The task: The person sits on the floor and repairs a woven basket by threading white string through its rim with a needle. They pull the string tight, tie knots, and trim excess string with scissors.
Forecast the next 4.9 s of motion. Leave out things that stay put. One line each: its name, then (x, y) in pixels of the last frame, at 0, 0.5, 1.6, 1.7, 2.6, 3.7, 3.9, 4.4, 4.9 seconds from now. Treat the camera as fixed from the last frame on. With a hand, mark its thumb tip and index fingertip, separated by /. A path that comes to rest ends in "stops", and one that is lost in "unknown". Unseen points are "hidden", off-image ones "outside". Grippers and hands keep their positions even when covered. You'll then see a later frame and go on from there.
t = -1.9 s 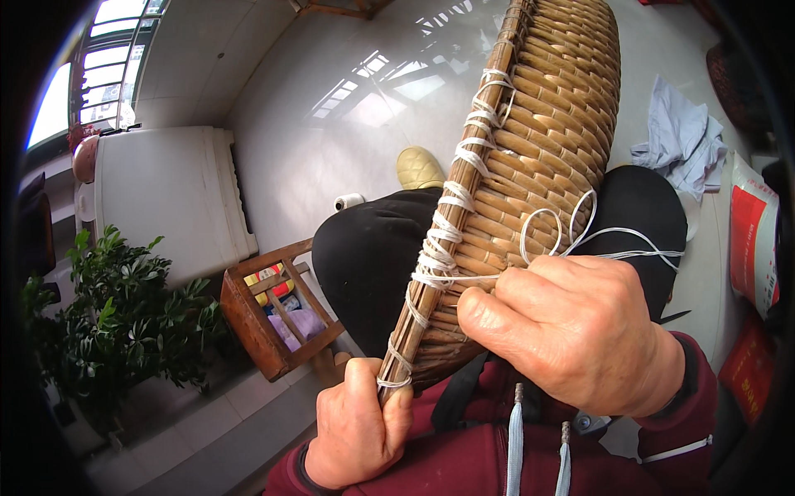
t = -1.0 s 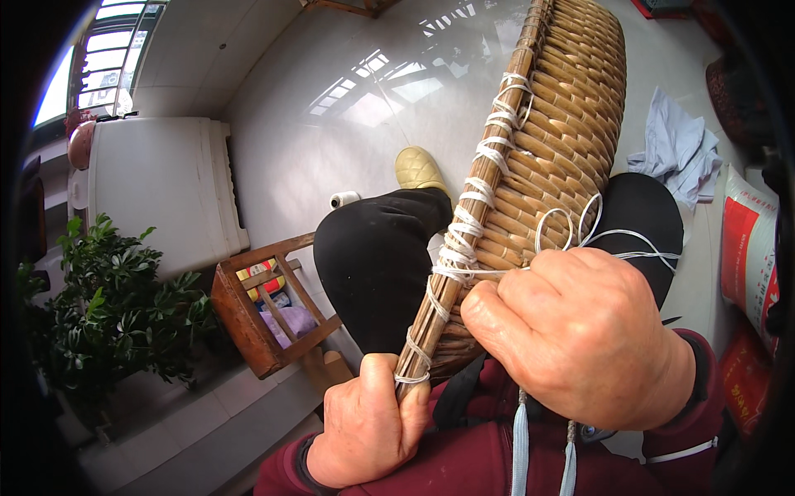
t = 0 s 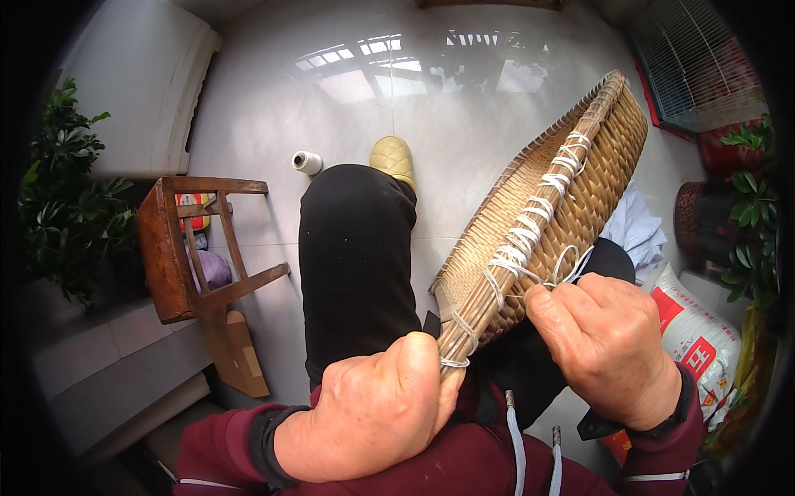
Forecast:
woven wicker basket: (547, 211) (545, 211) (542, 219) (541, 218) (540, 220) (557, 223) stops
white string: (562, 267) (562, 266) (563, 279) (562, 278) (563, 278) (574, 277) stops
metal sewing needle: (514, 296) (514, 296) (493, 308) (492, 308) (494, 304) (511, 306) stops
left hand: (452, 376)/(420, 365) (451, 376)/(420, 378) (409, 369)/(394, 353) (409, 370)/(394, 352) (411, 365)/(396, 349) (418, 374)/(404, 350) (416, 374)/(401, 351) (418, 373)/(404, 351) (435, 371)/(406, 360)
right hand: (548, 322)/(553, 319) (546, 320)/(557, 324) (524, 338)/(524, 316) (524, 337)/(524, 315) (521, 336)/(524, 313) (543, 344)/(538, 317) (536, 342)/(533, 315) (534, 341)/(530, 314) (535, 336)/(546, 344)

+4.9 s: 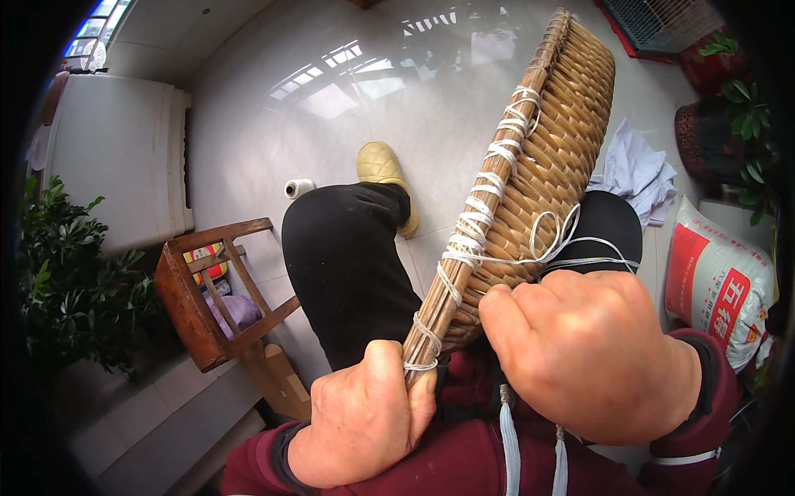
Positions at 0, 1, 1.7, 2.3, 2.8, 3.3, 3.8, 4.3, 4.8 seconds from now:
woven wicker basket: (530, 192) (527, 186) (519, 198) (507, 206) (508, 202) (522, 189) (516, 198) (518, 198) (511, 200)
metal sewing needle: (483, 296) (483, 295) (475, 311) (466, 313) (466, 307) (468, 310) (469, 307) (474, 313) (479, 318)
left hand: (432, 373)/(398, 369) (413, 378)/(393, 357) (409, 377)/(386, 366) (395, 376)/(372, 372) (401, 379)/(379, 373) (405, 380)/(384, 362) (415, 379)/(386, 364) stops
right hand: (522, 325)/(532, 333) (525, 328)/(514, 304) (523, 344)/(508, 313) (511, 338)/(509, 325) (512, 341)/(507, 314) (511, 340)/(503, 313) (513, 338)/(502, 311) (506, 341)/(504, 324) (527, 345)/(521, 322)

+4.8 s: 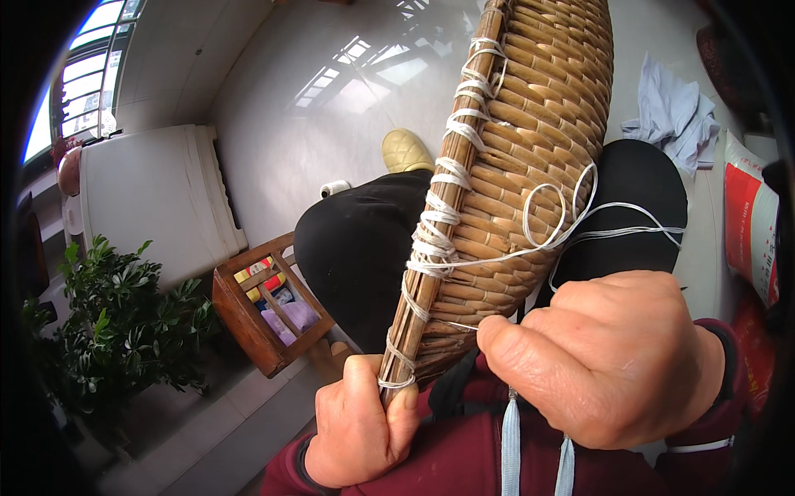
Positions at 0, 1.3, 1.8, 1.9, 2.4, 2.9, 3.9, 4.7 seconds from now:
woven wicker basket: (512, 174) (517, 176) (513, 143) (499, 142) (429, 250) (480, 178) (442, 191) (519, 179)
white string: (550, 242) (553, 242) (538, 228) (519, 236) (509, 267) (525, 216) (505, 214) (576, 196)
metal sewing needle: (463, 326) hidden hidden (459, 325) (399, 219) (350, 135) (340, 15) (654, 298)
left hand: (416, 384)/(388, 368) (424, 385)/(398, 369) (436, 376)/(403, 366) (446, 375)/(408, 370) (476, 376)/(423, 390) (463, 373)/(415, 376) (468, 368)/(419, 378) (412, 360)/(387, 352)
right hand: (527, 354)/(512, 330) (467, 352)/(452, 326) (459, 330)/(454, 302) (463, 357)/(452, 296) (415, 245)/(417, 221) (656, 60)/(629, 101) outside (651, 311)/(666, 301)

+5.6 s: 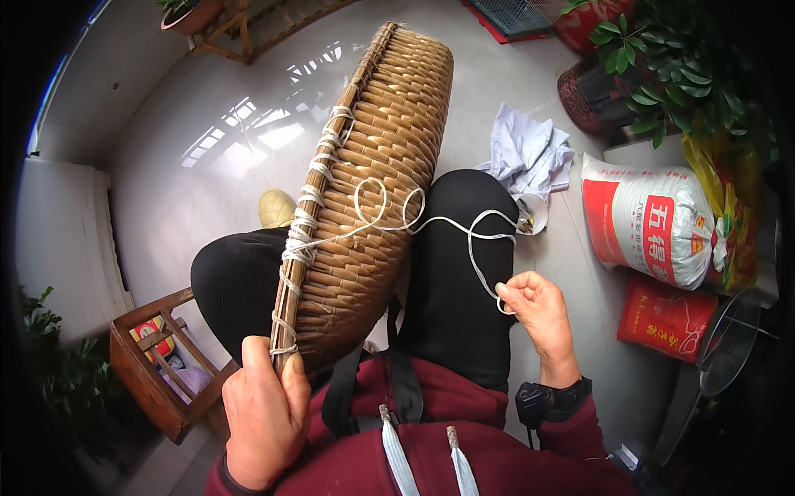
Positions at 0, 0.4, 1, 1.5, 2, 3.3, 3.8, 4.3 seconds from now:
woven wicker basket: (360, 198) (356, 202) (355, 204) (357, 201) (357, 210) (299, 221) (303, 241) (332, 252)
white string: (416, 226) (417, 226) (394, 221) (391, 223) (397, 226) (266, 265) (369, 254) (319, 255)
metal sewing needle: hidden hidden (390, 313) (322, 307) (309, 315) hidden hidden hidden
left hand: (295, 361)/(275, 358) (301, 359)/(278, 357) (303, 364)/(276, 356) (302, 377)/(278, 366) (293, 383)/(272, 375) (347, 363)/(304, 375) (375, 354)/(339, 348) (381, 365)/(342, 364)
right hand: (499, 281)/(503, 289) (504, 280)/(507, 284) (376, 325)/(396, 304) (336, 317)/(347, 299) (335, 324)/(331, 310) (281, 265)/(245, 212) (323, 312)/(366, 289) (272, 287)/(287, 263)

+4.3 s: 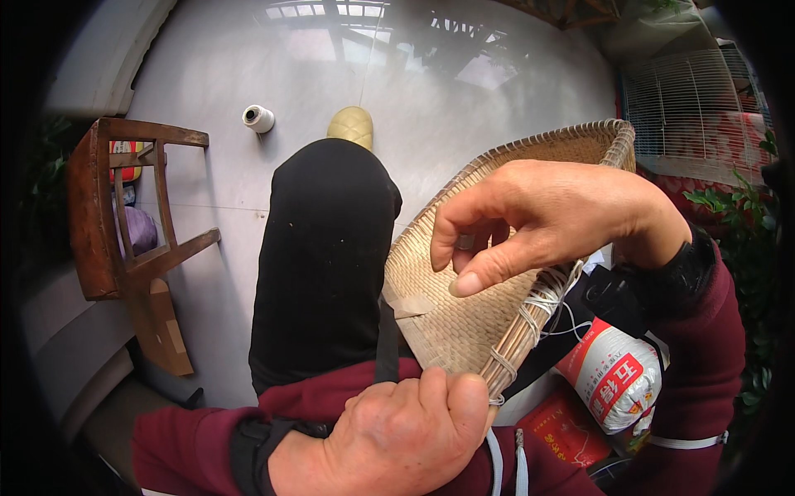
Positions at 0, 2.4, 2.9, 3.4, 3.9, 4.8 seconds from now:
woven wicker basket: (497, 279) (528, 253) (549, 250) (548, 243) (550, 234) (550, 245)
white string: (559, 316) (546, 323) (603, 274) (624, 253) (570, 266) (624, 371)
left hand: (477, 403)/(456, 395) (465, 389)/(440, 396) (461, 386)/(438, 393) (461, 385)/(434, 389) (456, 386)/(432, 394) (464, 386)/(437, 395)
right hand: (469, 300)/(461, 264) (511, 278)/(521, 256) unknown

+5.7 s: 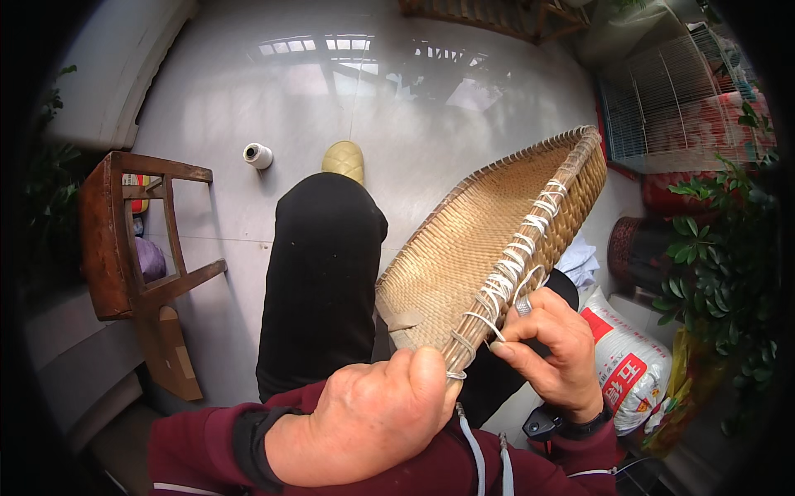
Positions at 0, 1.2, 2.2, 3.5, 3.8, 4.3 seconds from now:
woven wicker basket: (494, 246) (483, 245) (483, 244) (561, 224) (563, 221) (561, 236)
white string: (494, 325) (508, 350) (485, 292) (537, 320) (531, 308) (511, 307)
left hand: (445, 384)/(416, 389) (444, 388)/(420, 393) (439, 383)/(418, 392) (417, 373)/(397, 366) (419, 361)/(409, 343) (425, 364)/(449, 292)
right hand: (495, 352)/(508, 339) (524, 394)/(539, 380) (540, 263)/(527, 282) (571, 279)/(548, 292) (579, 259)/(551, 281) (570, 274)/(542, 275)

